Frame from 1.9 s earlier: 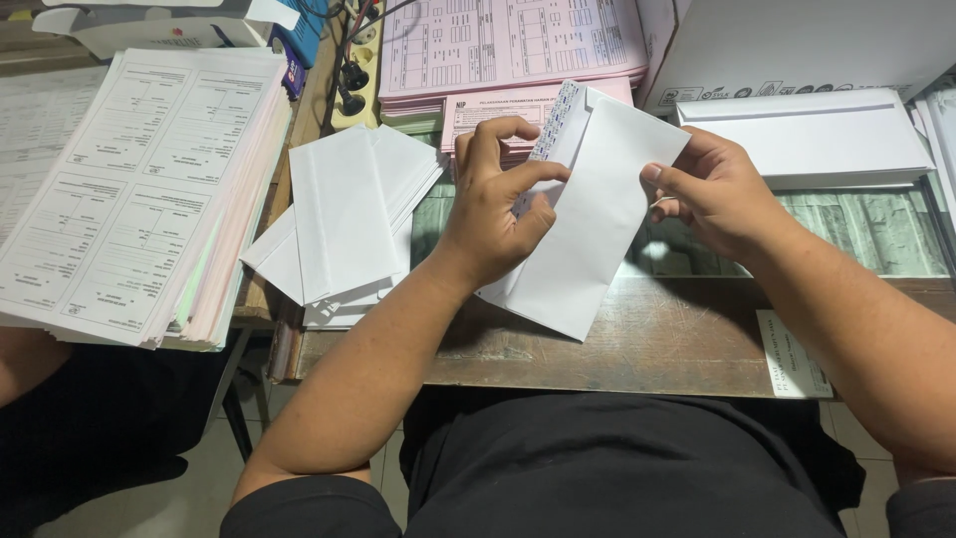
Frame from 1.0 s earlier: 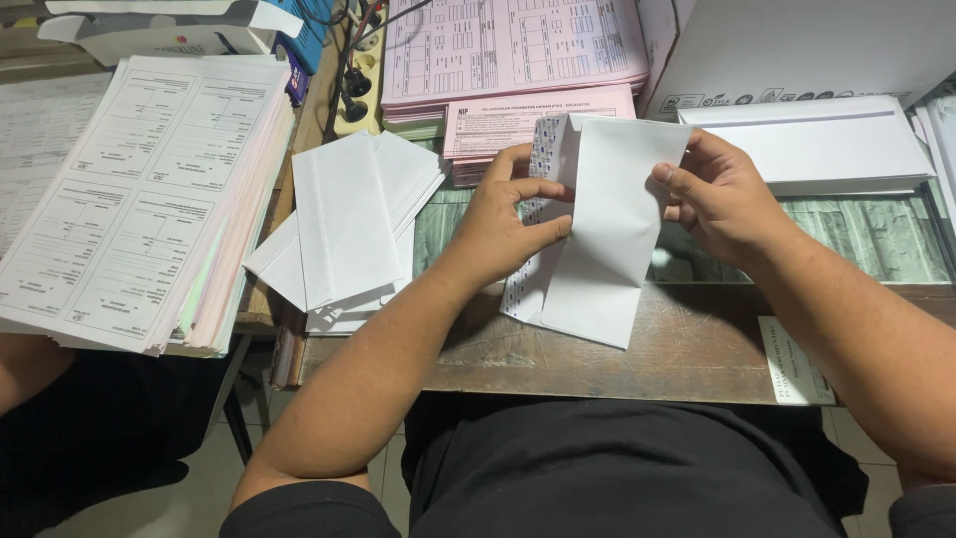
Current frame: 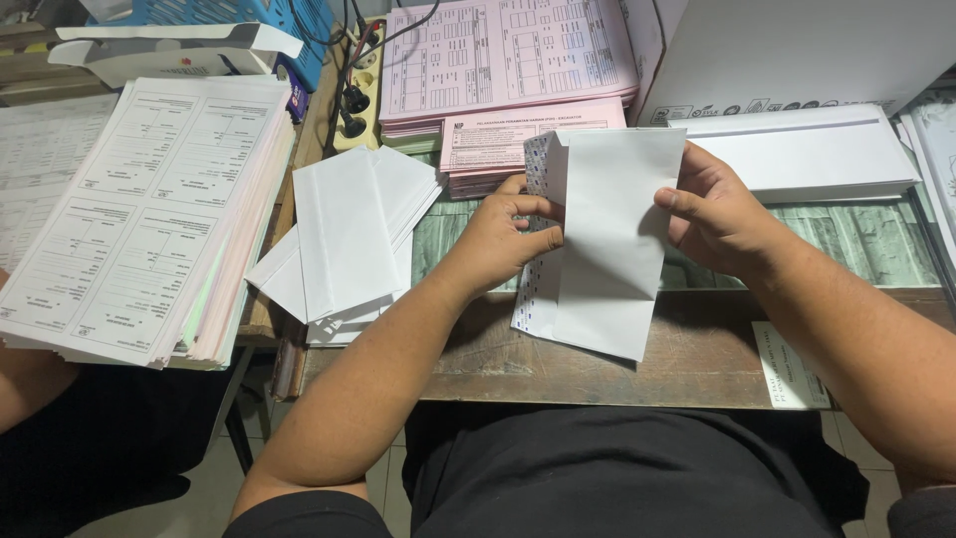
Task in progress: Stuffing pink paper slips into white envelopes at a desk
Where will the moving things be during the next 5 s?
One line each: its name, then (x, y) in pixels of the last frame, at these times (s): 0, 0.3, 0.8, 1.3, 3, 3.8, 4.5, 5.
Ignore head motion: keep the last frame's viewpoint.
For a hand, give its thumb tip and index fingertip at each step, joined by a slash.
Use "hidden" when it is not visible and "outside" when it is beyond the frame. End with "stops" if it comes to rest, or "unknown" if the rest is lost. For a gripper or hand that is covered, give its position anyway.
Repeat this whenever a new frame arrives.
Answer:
white envelope: (600, 241) (597, 239) (582, 232) (614, 199) (849, 11) (779, 138) (785, 149) (793, 145)
folded pink paper slip: hidden hidden (548, 189) (569, 174) (569, 206) (573, 213) (579, 226) (575, 263)
left hand: (574, 232)/(570, 221) (571, 229)/(565, 224) (546, 219)/(540, 223) (561, 223)/(548, 228) (531, 203)/(526, 216) (544, 211)/(542, 219) (553, 219)/(544, 225) (561, 237)/(582, 229)
right hand: (649, 186)/(638, 148) (649, 200)/(632, 149) (631, 207)/(620, 164) (664, 163)/(655, 129) (943, 61)/(943, 45) (896, 160)/(826, 125) (780, 146)/(740, 111) (639, 249)/(616, 189)

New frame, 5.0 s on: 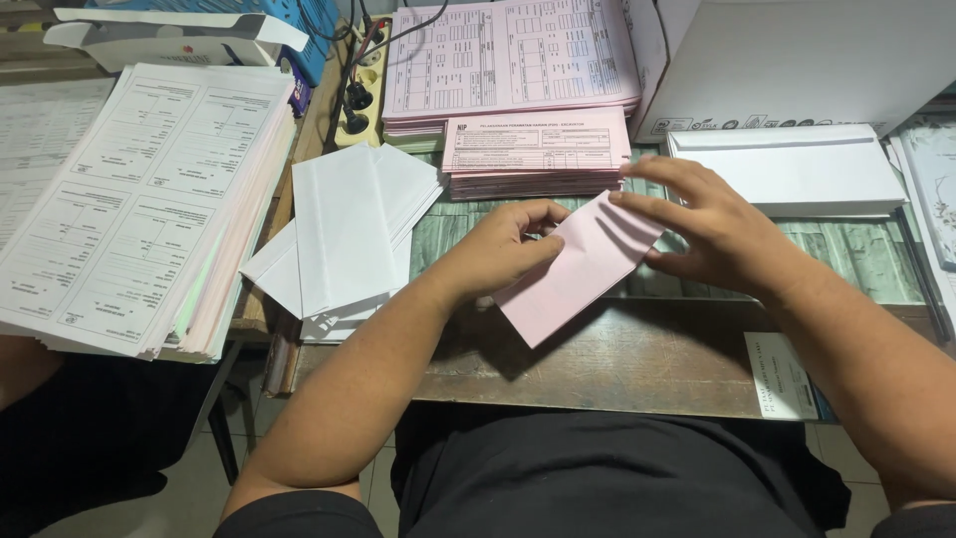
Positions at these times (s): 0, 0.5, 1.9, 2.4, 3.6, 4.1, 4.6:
folded pink paper slip: (578, 267) (576, 137) (517, 127) stops
white envelope: (345, 230) (345, 230) (353, 228) (392, 136) (609, 202) (587, 211) (576, 206)
left hand: (560, 242)/(580, 235) (546, 217)/(565, 244) (388, 238)/(378, 181) (356, 180)/(369, 111) (541, 199)/(533, 169) (611, 255)/(538, 163) (581, 241)/(510, 142)
right hand: (635, 257)/(616, 197) (672, 131)/(680, 107) (611, 274)/(583, 216) (600, 273)/(586, 237) (626, 221)/(638, 167) (608, 240)/(600, 210) (614, 228)/(634, 172)

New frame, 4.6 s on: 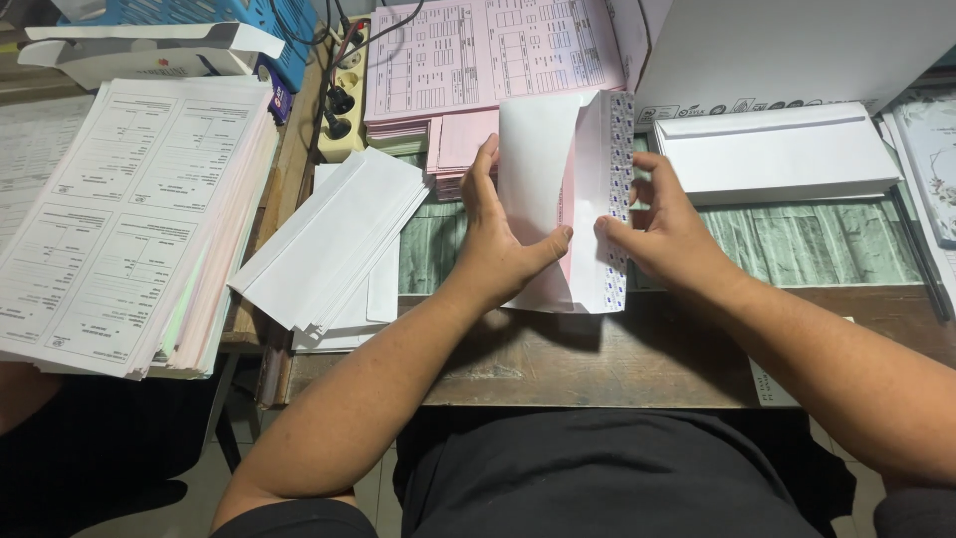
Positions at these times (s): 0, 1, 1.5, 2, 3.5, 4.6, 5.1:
white envelope: (560, 203) (570, 206) (573, 207) (543, 223) (552, 306) (553, 289) (557, 297)
folded pink paper slip: (566, 209) (591, 184) (603, 173) (601, 219) (523, 221) (501, 137) (514, 139)
left hand: (569, 238)/(493, 141) (599, 260)/(527, 145) (589, 258)/(539, 156) (591, 257)/(515, 148) (571, 237)/(568, 244) (580, 306)/(576, 233) (568, 321)/(559, 236)
right hand: (603, 223)/(620, 164) (595, 214)/(599, 204) (592, 220)/(596, 217) (617, 207)/(620, 210) (574, 228)/(572, 172) (547, 177)/(511, 131) (582, 219)/(583, 197)

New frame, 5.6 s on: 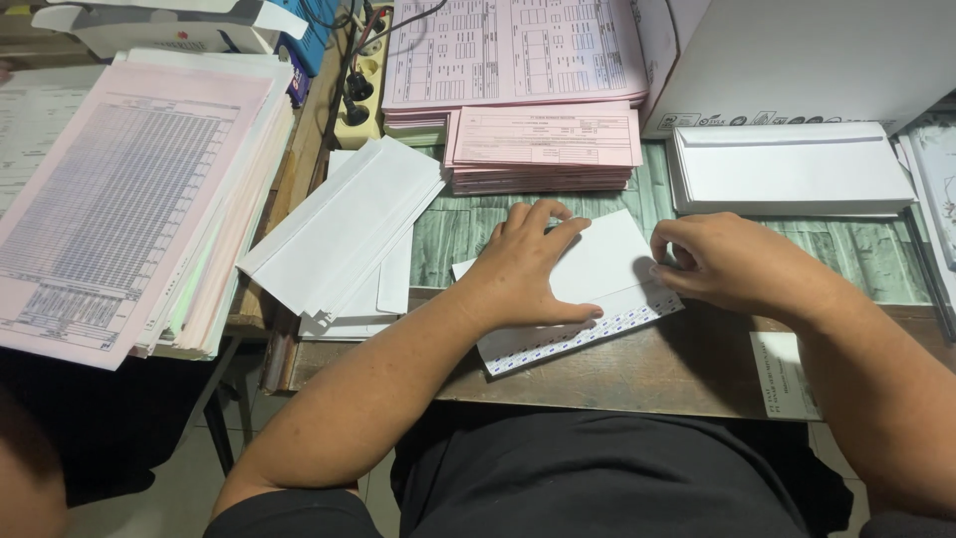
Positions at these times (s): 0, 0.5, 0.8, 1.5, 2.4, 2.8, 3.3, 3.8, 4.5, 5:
white envelope: (572, 293) (557, 286) (554, 286) (575, 247) (579, 274) (620, 209) (812, 172) (791, 164) (786, 159) (796, 160)
left hand: (598, 317)/(588, 224) (605, 285)/(588, 228) (610, 291)/(590, 228) (580, 246)/(586, 200) (600, 266)/(597, 255) (556, 203)/(518, 178) (585, 219)/(567, 188) (590, 235)/(579, 200) (589, 243)/(582, 211) (419, 217)/(383, 183)
right hand: (659, 279)/(663, 269) (660, 311)/(652, 305) (650, 301)/(636, 290) (642, 240)/(658, 239) (609, 280)/(606, 228) (676, 214)/(663, 207) (844, 121)/(833, 124) (780, 221)/(773, 149) (760, 207)/(751, 156) (715, 222)/(701, 178)

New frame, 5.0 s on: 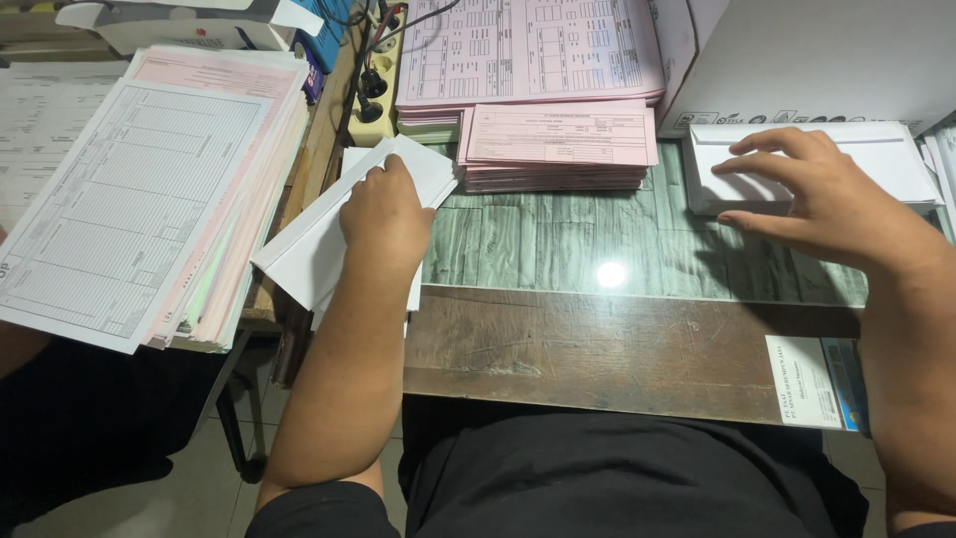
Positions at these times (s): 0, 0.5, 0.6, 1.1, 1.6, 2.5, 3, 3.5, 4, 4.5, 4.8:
white envelope: (353, 221) (404, 158) (456, 175) (600, 207) (611, 221) (598, 274) (599, 235) (614, 217) (615, 218) (615, 222) (659, 187)
folded pink paper slip: hidden hidden hidden hidden hidden hidden hidden (550, 262) (551, 259) (554, 244) (576, 189)
left hand: (431, 215)/(396, 181) (415, 147)/(417, 146) (515, 160)/(505, 143) (652, 292)/(652, 228) (619, 253)/(595, 196) (607, 251)/(601, 263) (578, 213)/(585, 211) (569, 216)/(576, 188) (566, 205)/(576, 193) (583, 213)/(579, 203) (561, 193)/(558, 184)
right hand: (731, 224)/(717, 180) (696, 227)/(681, 204) (693, 212)/(649, 220) (661, 241)/(636, 229) (668, 251)/(651, 251) (680, 201)/(658, 204) (686, 200)/(682, 205) (661, 220)/(648, 214) (665, 217)/(652, 216) (669, 214)/(670, 217) (705, 183)/(719, 177)

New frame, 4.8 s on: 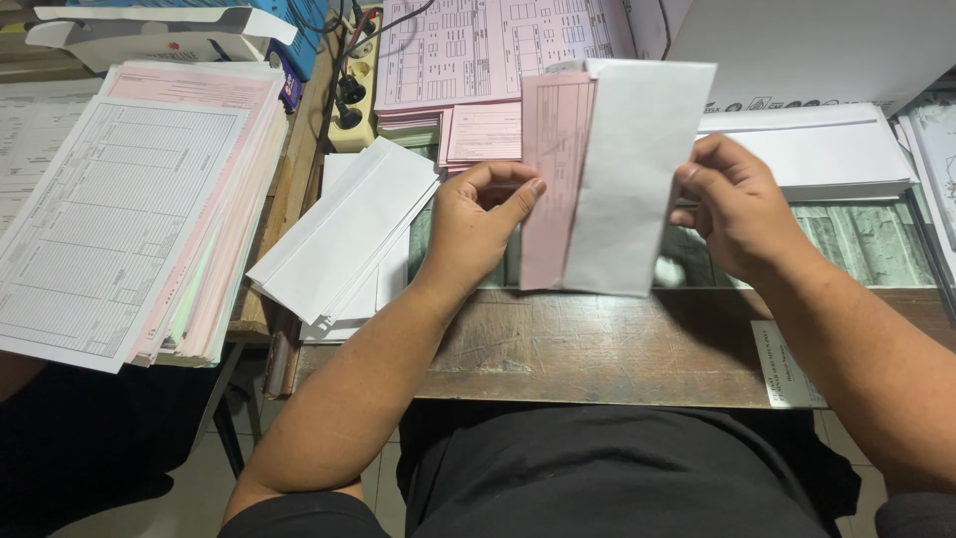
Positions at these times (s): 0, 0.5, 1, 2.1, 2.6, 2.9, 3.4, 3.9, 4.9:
white envelope: (635, 176) (698, 164) (619, 213) (778, 148) (774, 149) (789, 145) stops
folded pink paper slip: (554, 182) (564, 203) (533, 286) (566, 224) (573, 233) (569, 268) (626, 75) (537, 134) (537, 126)
left hand: (539, 188)/(537, 178) (545, 189)/(555, 173) (573, 216)/(567, 221) (554, 194)/(563, 195) (561, 228)/(570, 182) (576, 245)/(573, 172) (571, 242)/(586, 231) (573, 268)/(587, 248) (413, 219)/(328, 160)
right hand: (683, 170)/(696, 164) (726, 142)/(739, 108) (673, 190)/(699, 139) (842, 162)/(817, 154) (747, 170)/(751, 120) (631, 238)/(611, 211) (704, 107)/(678, 67) (597, 173)/(564, 134) (585, 158)/(574, 138)

